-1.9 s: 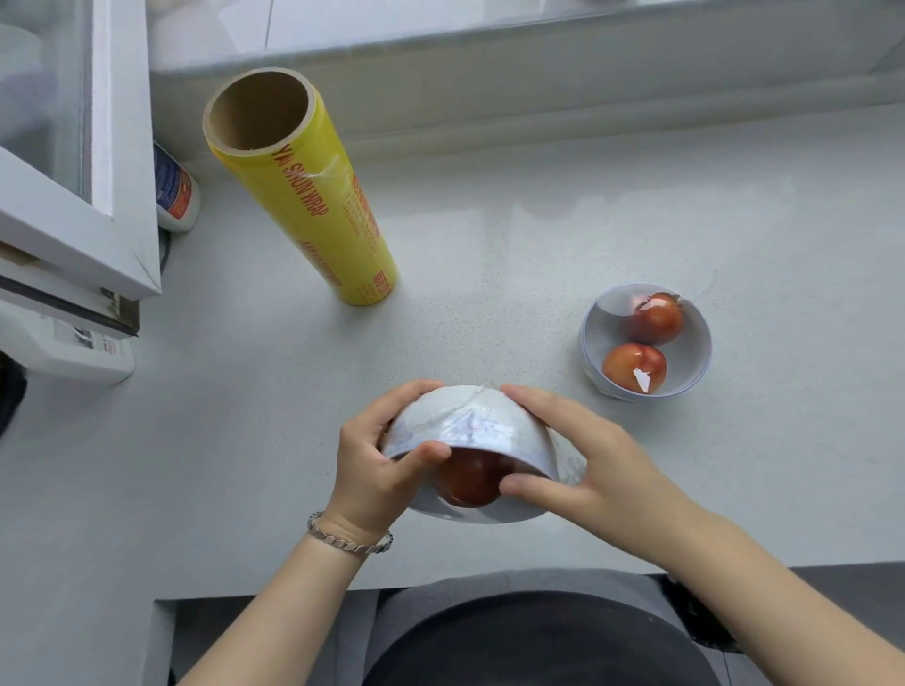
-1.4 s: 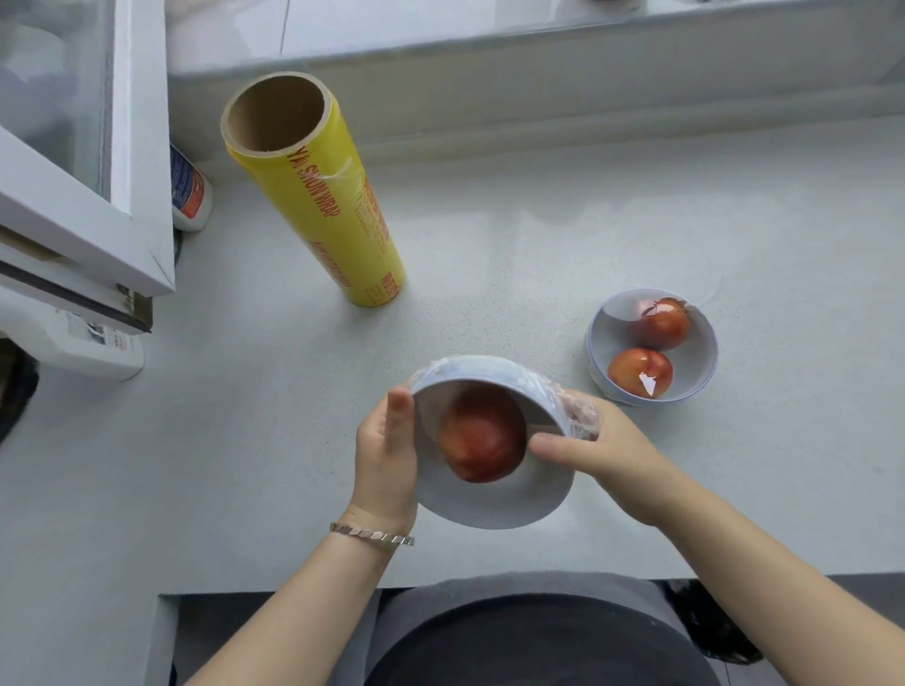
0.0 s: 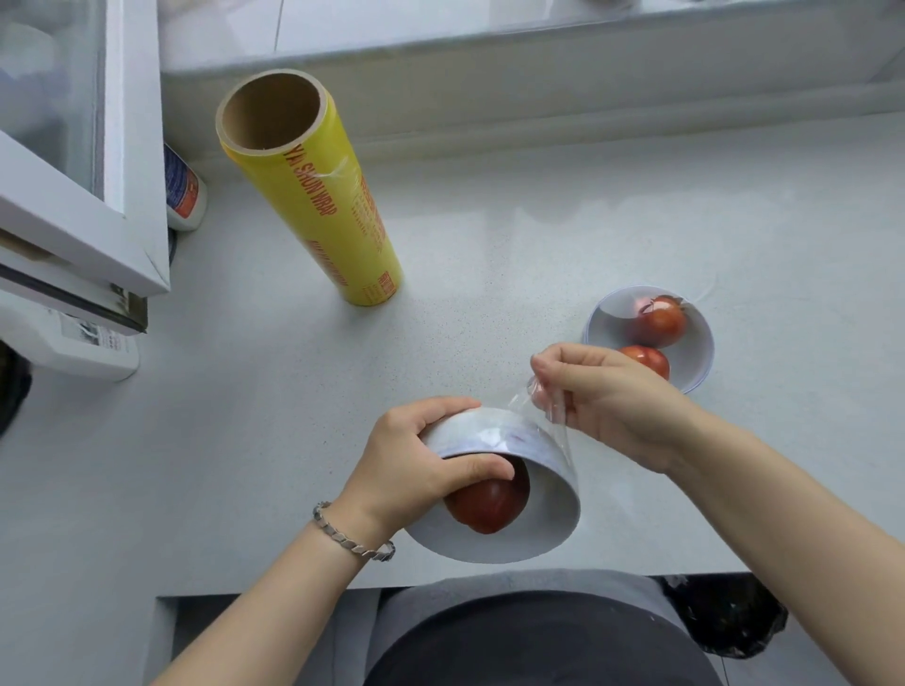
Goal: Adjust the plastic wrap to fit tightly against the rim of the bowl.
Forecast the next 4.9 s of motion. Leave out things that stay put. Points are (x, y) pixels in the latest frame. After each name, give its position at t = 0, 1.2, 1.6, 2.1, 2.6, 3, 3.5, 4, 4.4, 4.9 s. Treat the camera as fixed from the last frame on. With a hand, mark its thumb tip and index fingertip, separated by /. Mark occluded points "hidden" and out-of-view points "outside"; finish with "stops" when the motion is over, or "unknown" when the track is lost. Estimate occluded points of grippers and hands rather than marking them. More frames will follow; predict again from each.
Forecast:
white bowl with one nectarine: (492, 485) (505, 500) (502, 491) (492, 475) (486, 475) (488, 478) (498, 440) (501, 465) (495, 480) (494, 494)
clear plastic wrap sheet: (506, 467) (511, 483) (507, 478) (495, 464) (490, 467) (494, 469) (501, 435) (507, 453) (502, 467) (504, 477)
left hand: (516, 476)/(495, 414) (528, 503)/(515, 431) (516, 489)/(503, 422) (505, 479)/(485, 403) (508, 466)/(469, 378) (502, 466)/(460, 376) (442, 374)/(445, 377) (473, 378)/(490, 389) (470, 415)/(471, 397) (479, 436)/(471, 409)
right hand: (523, 364)/(537, 383) (505, 395)/(504, 418) (503, 422)/(526, 434) (484, 499)/(475, 397) (499, 449)/(453, 416) (498, 403)/(454, 385) (540, 403)/(503, 394) (528, 411)/(507, 384) (520, 406)/(534, 430) (524, 383)/(536, 416)

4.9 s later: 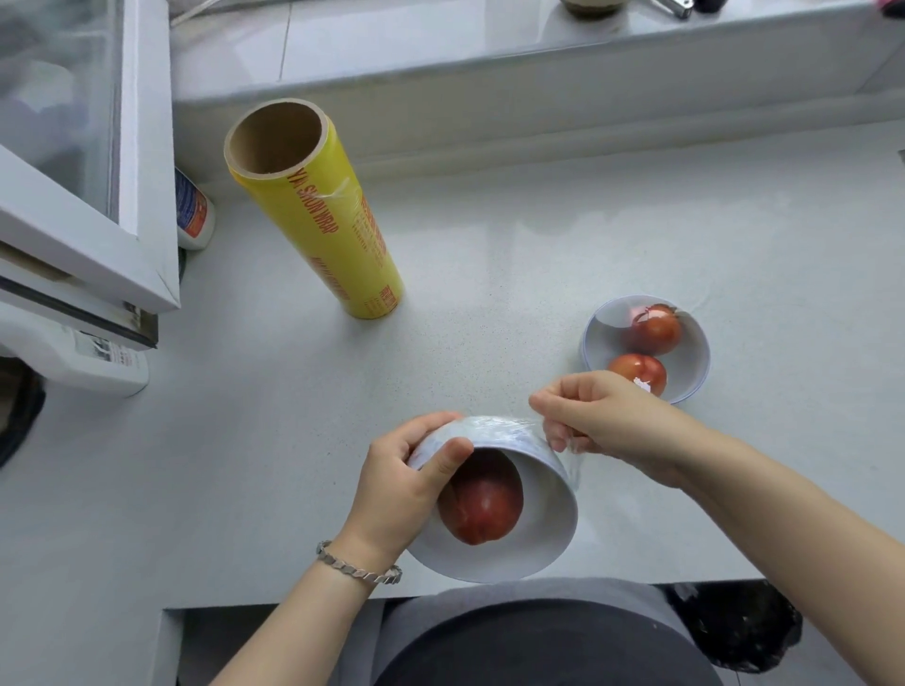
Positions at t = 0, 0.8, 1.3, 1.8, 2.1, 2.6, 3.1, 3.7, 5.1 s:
white bowl with one nectarine: (491, 499) (494, 511) (496, 500) (496, 493) (490, 493) (494, 450) (494, 472) (495, 482) (489, 457)
clear plastic wrap sheet: (501, 484) (503, 496) (502, 487) (501, 481) (494, 484) (499, 441) (501, 462) (501, 471) (495, 448)
left hand: (474, 443)/(469, 417) (502, 465)/(488, 431) (503, 456)/(488, 421) (493, 440)/(473, 398) (484, 434)/(464, 385) (425, 369)/(458, 372) (477, 398)/(482, 398) (466, 423)/(470, 402) (436, 378)/(461, 393)
right hand: (520, 391)/(532, 423) (492, 423)/(509, 444) (495, 402)/(511, 420) (520, 371)/(513, 369) (479, 416)/(442, 412) (544, 422)/(510, 396) (506, 382)/(503, 391) (505, 389)/(520, 408) (516, 418)/(495, 411)

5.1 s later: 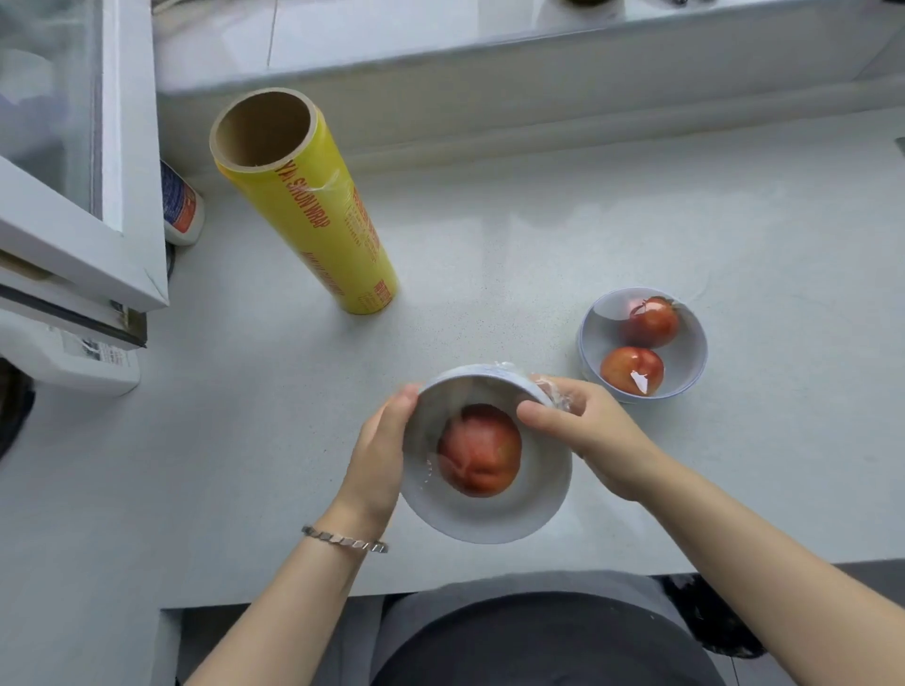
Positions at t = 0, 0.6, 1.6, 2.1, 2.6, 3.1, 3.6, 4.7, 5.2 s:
white bowl with one nectarine: (486, 454) (497, 492) (497, 524) (507, 518) (499, 510) (499, 476) (498, 486) (496, 528) (499, 509)
clear plastic wrap sheet: (492, 446) (502, 480) (504, 511) (511, 505) (503, 501) (504, 466) (505, 475) (505, 513) (504, 496)
left hand: (432, 375)/(458, 390) (489, 432)/(487, 410) (513, 462)/(512, 438) (515, 466)/(504, 414) (503, 450)/(477, 388) (457, 399)/(469, 392) (487, 414)/(493, 409) (495, 445)/(501, 436) (485, 457)/(481, 422)
right hand: (514, 415)/(492, 407) (502, 405)/(515, 426) (482, 424)/(497, 446) (489, 417)/(517, 434) (476, 461)/(454, 415) (531, 449)/(504, 433) (514, 404)/(501, 402) (509, 401)/(506, 417) (504, 438)/(516, 442)

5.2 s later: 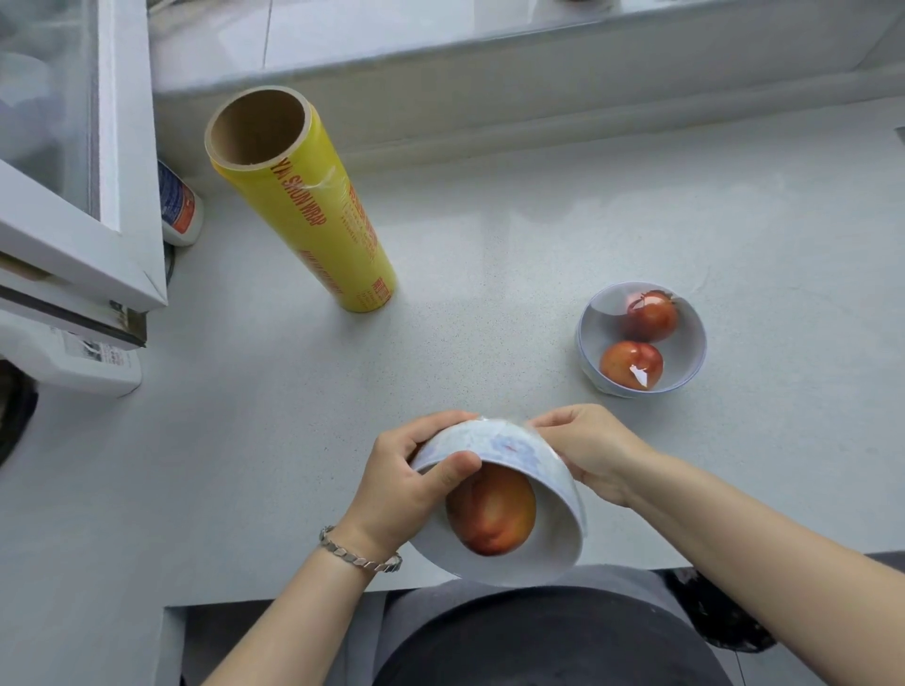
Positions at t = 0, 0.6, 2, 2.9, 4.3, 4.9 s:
white bowl with one nectarine: (496, 502) (491, 486) (485, 470) (489, 483) (501, 502) (497, 496)
clear plastic wrap sheet: (502, 489) (495, 476) (489, 462) (495, 472) (506, 488) (503, 483)
left hand: (481, 450)/(478, 416) (475, 427)/(472, 402) (443, 391)/(462, 395) (476, 437)/(467, 404) (497, 465)/(489, 424) (479, 449)/(474, 415)
right hand: (503, 433)/(514, 436) (482, 455)/(474, 392) (518, 427)/(486, 401) (518, 420)/(533, 431) (498, 409)/(508, 430) (515, 390)/(524, 388)

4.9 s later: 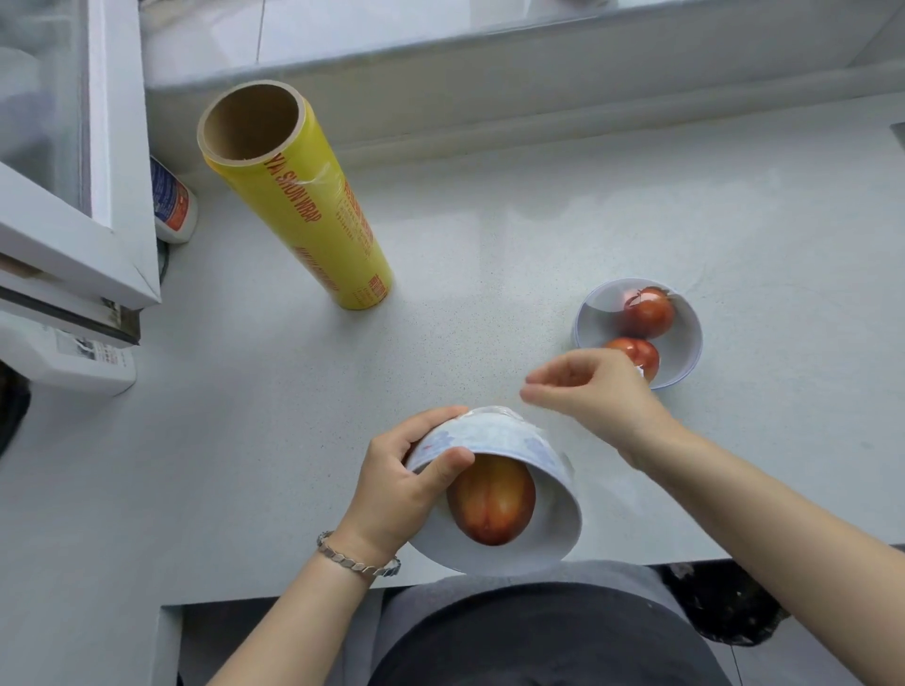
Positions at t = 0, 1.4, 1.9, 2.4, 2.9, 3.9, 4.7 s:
white bowl with one nectarine: (493, 492) (503, 478) (502, 495) (502, 505) (509, 475) (480, 455) (488, 369)
clear plastic wrap sheet: (499, 480) (508, 467) (508, 479) (509, 491) (512, 464) (484, 448) (491, 367)
left hand: (476, 445)/(470, 412) (482, 423)/(489, 399) (489, 442)/(488, 409) (498, 451)/(496, 418) (503, 425)/(498, 392) (443, 407)/(445, 380) (423, 320)/(456, 344)
right hand: (511, 387)/(520, 384) (508, 399)/(507, 397) (514, 380)/(523, 401) (510, 401)/(537, 417) (502, 386)/(521, 405) (554, 380)/(505, 370) (535, 344)/(514, 351)

